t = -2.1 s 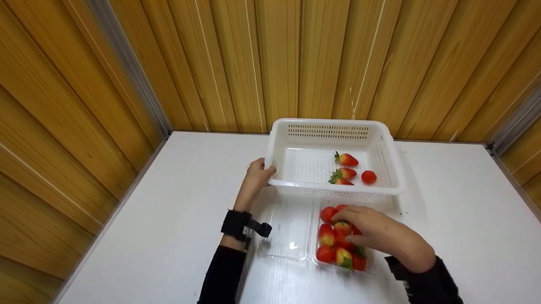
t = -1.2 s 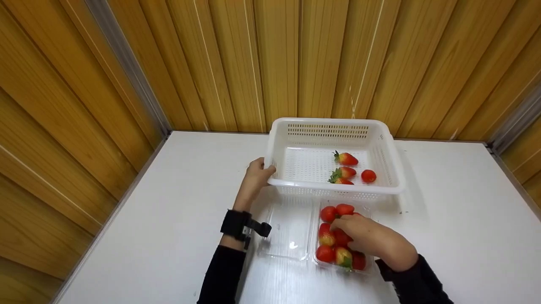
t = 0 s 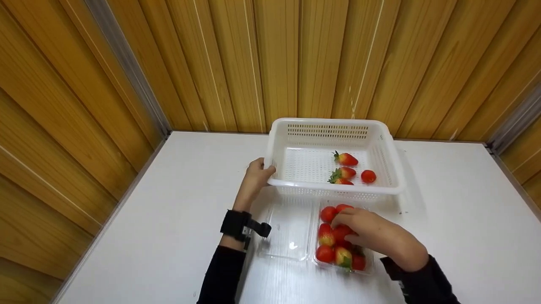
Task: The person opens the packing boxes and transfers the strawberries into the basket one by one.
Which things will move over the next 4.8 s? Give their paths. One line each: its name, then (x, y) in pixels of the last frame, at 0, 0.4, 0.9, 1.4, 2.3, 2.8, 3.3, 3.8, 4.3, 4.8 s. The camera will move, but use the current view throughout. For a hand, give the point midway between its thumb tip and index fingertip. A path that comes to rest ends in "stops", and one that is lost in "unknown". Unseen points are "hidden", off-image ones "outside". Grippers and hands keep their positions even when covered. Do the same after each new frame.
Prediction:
small red strawberry: (343, 233) (349, 223) (359, 209) (377, 188) (387, 179) (355, 180) stops
right hand: (342, 239) (349, 229) (359, 218) (377, 195) (389, 184) (388, 184) (356, 205) (346, 220) stops

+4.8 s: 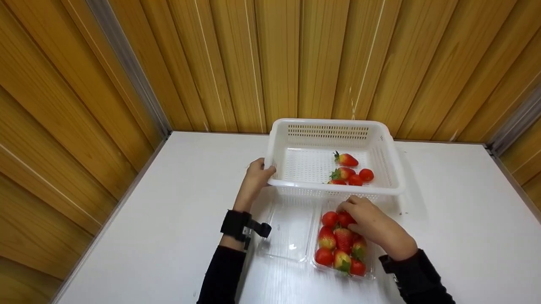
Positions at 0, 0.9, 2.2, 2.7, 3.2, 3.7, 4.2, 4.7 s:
round red fruit with thin stem: (345, 218) (345, 216) (371, 193) (391, 176) (390, 178) (366, 184) stops
right hand: (346, 224) (345, 223) (374, 198) (395, 180) (393, 182) (394, 182) (374, 193) (338, 235)

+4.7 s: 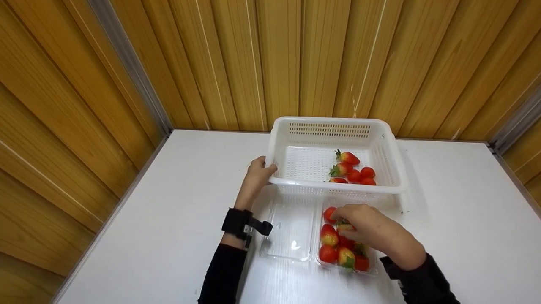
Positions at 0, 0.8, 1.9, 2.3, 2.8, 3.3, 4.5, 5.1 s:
red strawberry: (328, 254) (327, 255) (328, 257) (328, 257) (328, 257) (328, 257) (344, 226) (346, 220)
right hand: (339, 233) (332, 263) (336, 264) (335, 263) (333, 266) (333, 264) (348, 232) (349, 226)

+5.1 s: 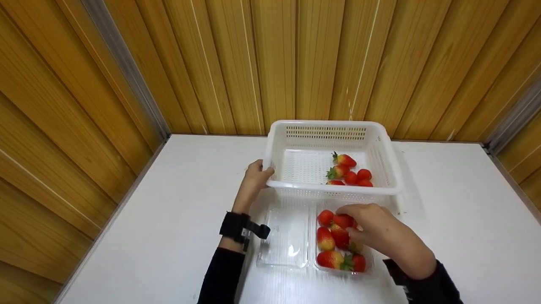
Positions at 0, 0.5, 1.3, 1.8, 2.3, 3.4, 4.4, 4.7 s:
red strawberry: (343, 221) (348, 216) (359, 188) (376, 175) (381, 174) (365, 181) stops
right hand: (346, 228) (351, 221) (364, 192) (380, 178) (385, 177) (380, 181) (349, 234) (345, 242)

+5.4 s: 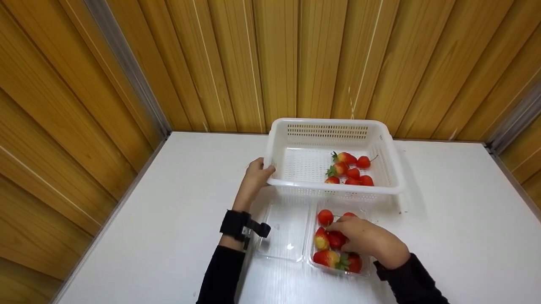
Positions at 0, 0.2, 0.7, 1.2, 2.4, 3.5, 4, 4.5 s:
dark red strawberry with leaves: (336, 239) (336, 238) (336, 235) (342, 223) (347, 212) (362, 186) (371, 179) (380, 175)
right hand: (338, 247) (338, 247) (338, 243) (344, 231) (348, 218) (364, 190) (372, 182) (380, 179)

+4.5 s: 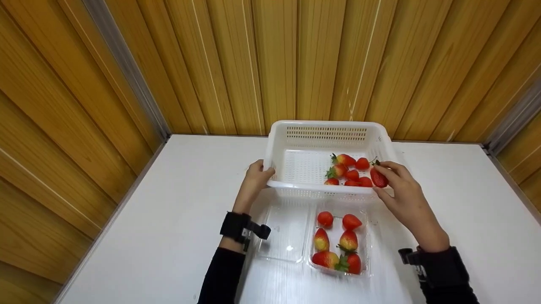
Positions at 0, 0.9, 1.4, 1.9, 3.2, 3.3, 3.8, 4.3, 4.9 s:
dark red strawberry with leaves: (379, 177) (380, 176) (357, 184) stops
red and yellow strawberry: (321, 240) (321, 240) (321, 240) (321, 240) (321, 242) (322, 242) (322, 243) (326, 234) (336, 208)
right hand: (379, 180) (381, 180) (377, 182) (352, 205) (328, 253) (328, 252) (328, 251) (327, 240) (335, 213)

